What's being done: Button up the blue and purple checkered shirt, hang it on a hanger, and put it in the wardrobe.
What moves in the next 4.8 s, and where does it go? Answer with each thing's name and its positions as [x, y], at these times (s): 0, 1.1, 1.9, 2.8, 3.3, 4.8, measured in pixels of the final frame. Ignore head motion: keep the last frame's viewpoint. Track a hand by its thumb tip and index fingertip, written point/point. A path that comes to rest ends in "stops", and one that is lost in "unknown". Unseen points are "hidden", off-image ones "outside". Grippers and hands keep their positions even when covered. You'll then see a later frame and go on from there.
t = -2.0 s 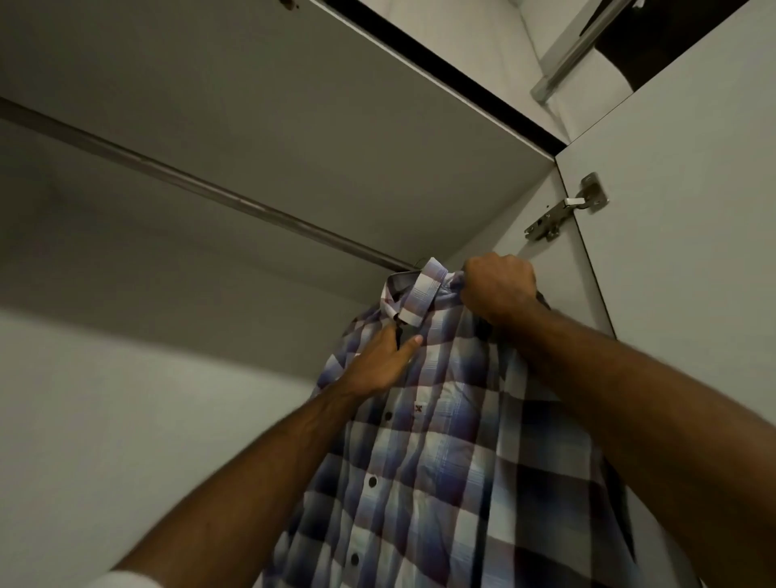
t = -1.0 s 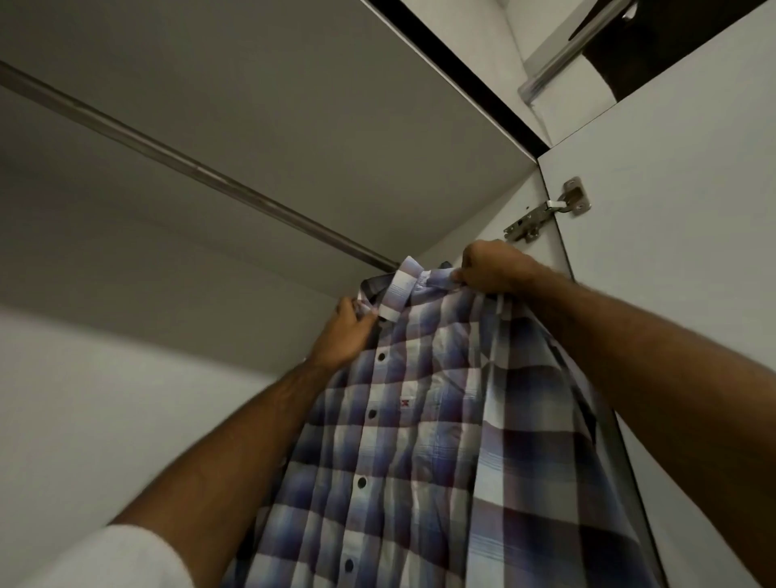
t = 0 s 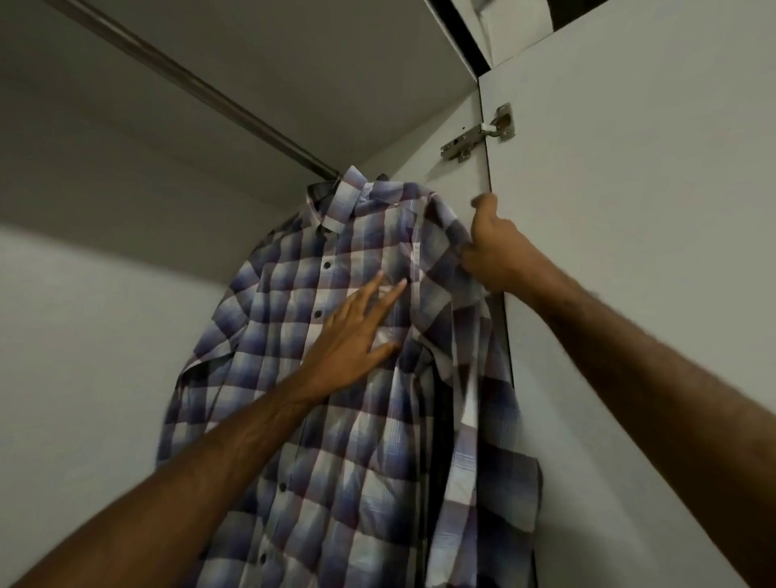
blue and purple checkered shirt: [346, 400] [340, 396] [337, 402] [346, 360] [352, 358] [362, 387]
left hand: [402, 339]/[401, 281] [374, 339]/[390, 346] [248, 428]/[243, 433] [193, 434]/[196, 416] [221, 369]/[205, 364] [305, 564]/[310, 533]
right hand: [443, 245]/[462, 214] [407, 307]/[391, 277] [329, 445]/[322, 437] [284, 396]/[273, 375] [274, 395]/[269, 378] [270, 441]/[266, 406]

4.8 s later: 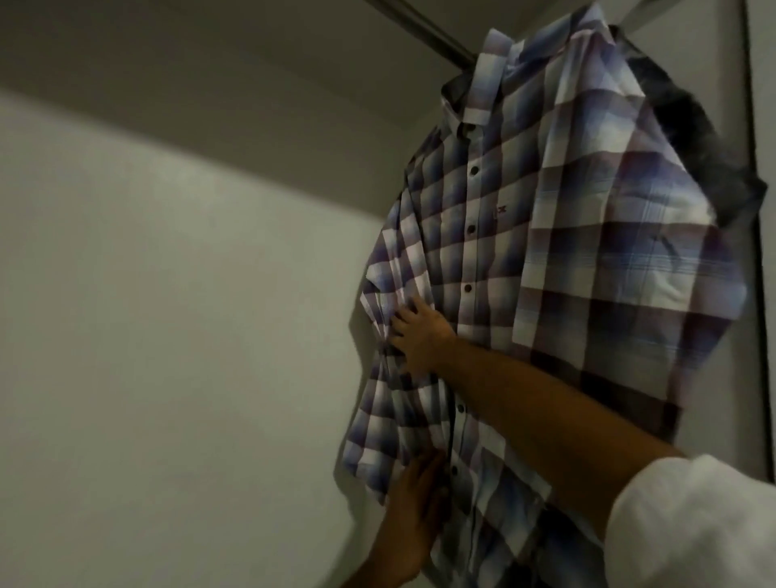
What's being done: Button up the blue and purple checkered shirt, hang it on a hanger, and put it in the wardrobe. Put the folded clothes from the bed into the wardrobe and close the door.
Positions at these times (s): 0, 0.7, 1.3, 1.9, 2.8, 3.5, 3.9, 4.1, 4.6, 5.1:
blue and purple checkered shirt: [503, 315] [524, 494] stops
left hand: [436, 479]/[438, 453] outside/[349, 553] unknown
right hand: [398, 363]/[392, 330] outside/[398, 575] unknown

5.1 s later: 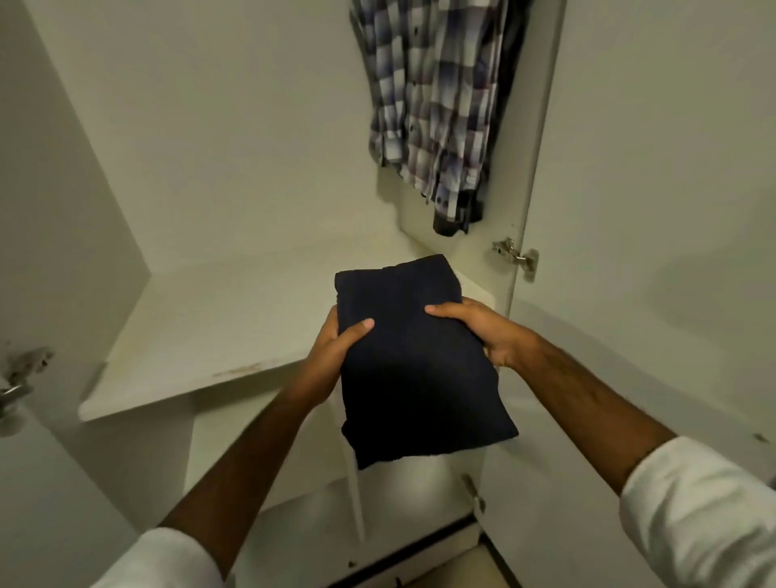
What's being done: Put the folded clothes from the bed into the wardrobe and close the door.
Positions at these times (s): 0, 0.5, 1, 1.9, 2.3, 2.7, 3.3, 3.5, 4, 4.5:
folded navy pants: [415, 360] [384, 251] [377, 278] [388, 254] [397, 242] stops
left hand: [375, 317]/[362, 295] [353, 239]/[333, 232] [351, 260]/[342, 246] [371, 244]/[360, 231] [382, 271]/[367, 256] [423, 355]/[401, 328] outside outside unknown
right hand: [424, 309]/[417, 309] [387, 227]/[392, 230] [369, 266]/[373, 249] [386, 248]/[392, 235] [399, 273]/[406, 255] [432, 354]/[437, 318] outside outside unknown

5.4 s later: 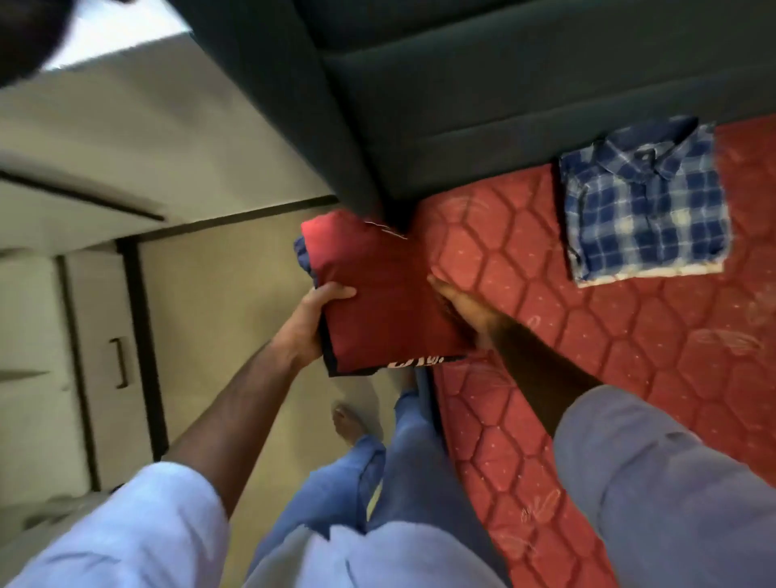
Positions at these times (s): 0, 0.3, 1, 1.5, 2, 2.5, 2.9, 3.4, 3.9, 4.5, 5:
folded stack with red T-shirt on top: [382, 293] [174, 340] outside outside outside outside outside outside stops
left hand: [355, 301]/[365, 288] [117, 371]/[155, 341] outside unknown
right hand: [422, 274]/[418, 293] [265, 284]/[263, 301] outside unknown

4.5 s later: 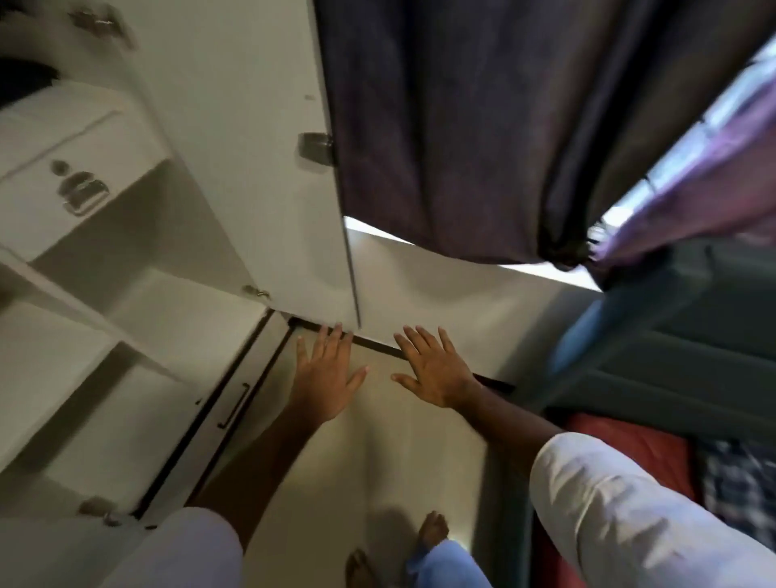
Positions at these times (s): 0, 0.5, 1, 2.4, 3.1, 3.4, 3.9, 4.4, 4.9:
folded stack with blue plaid shirt on top: [740, 491] [740, 491] [740, 491] [657, 523] [599, 502] [529, 451] [329, 340] [127, 231] outside
left hand: [359, 366]/[338, 342] [607, 464]/[591, 426] [676, 512]/[648, 487] [638, 523]/[613, 487] [580, 497]/[552, 473] [487, 426]/[481, 422] [240, 325]/[250, 318] [20, 247]/[15, 244] outside
right hand: [385, 371]/[393, 332] [626, 491]/[630, 469] [716, 533]/[734, 537] [739, 557]/[711, 560] [646, 519]/[638, 505] [590, 470]/[582, 446] [374, 294]/[367, 270] [167, 172]/[158, 144] outside

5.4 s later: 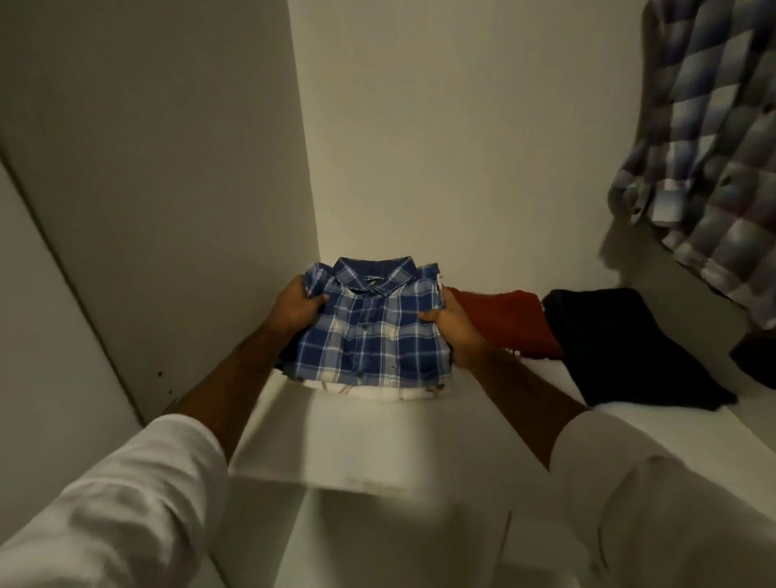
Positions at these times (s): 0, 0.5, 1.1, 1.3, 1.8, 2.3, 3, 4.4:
folded stack with blue plaid shirt on top: [369, 330] [369, 315] [367, 315] [364, 310] [358, 336] stops
left hand: [327, 298]/[324, 285] [339, 282]/[334, 261] [352, 307]/[344, 302] [352, 323]/[348, 320] [482, 396]/[470, 347] unknown
right hand: [421, 323]/[427, 295] [401, 288]/[417, 263] [374, 312]/[385, 296] [388, 326]/[398, 309] [515, 414]/[536, 355] unknown

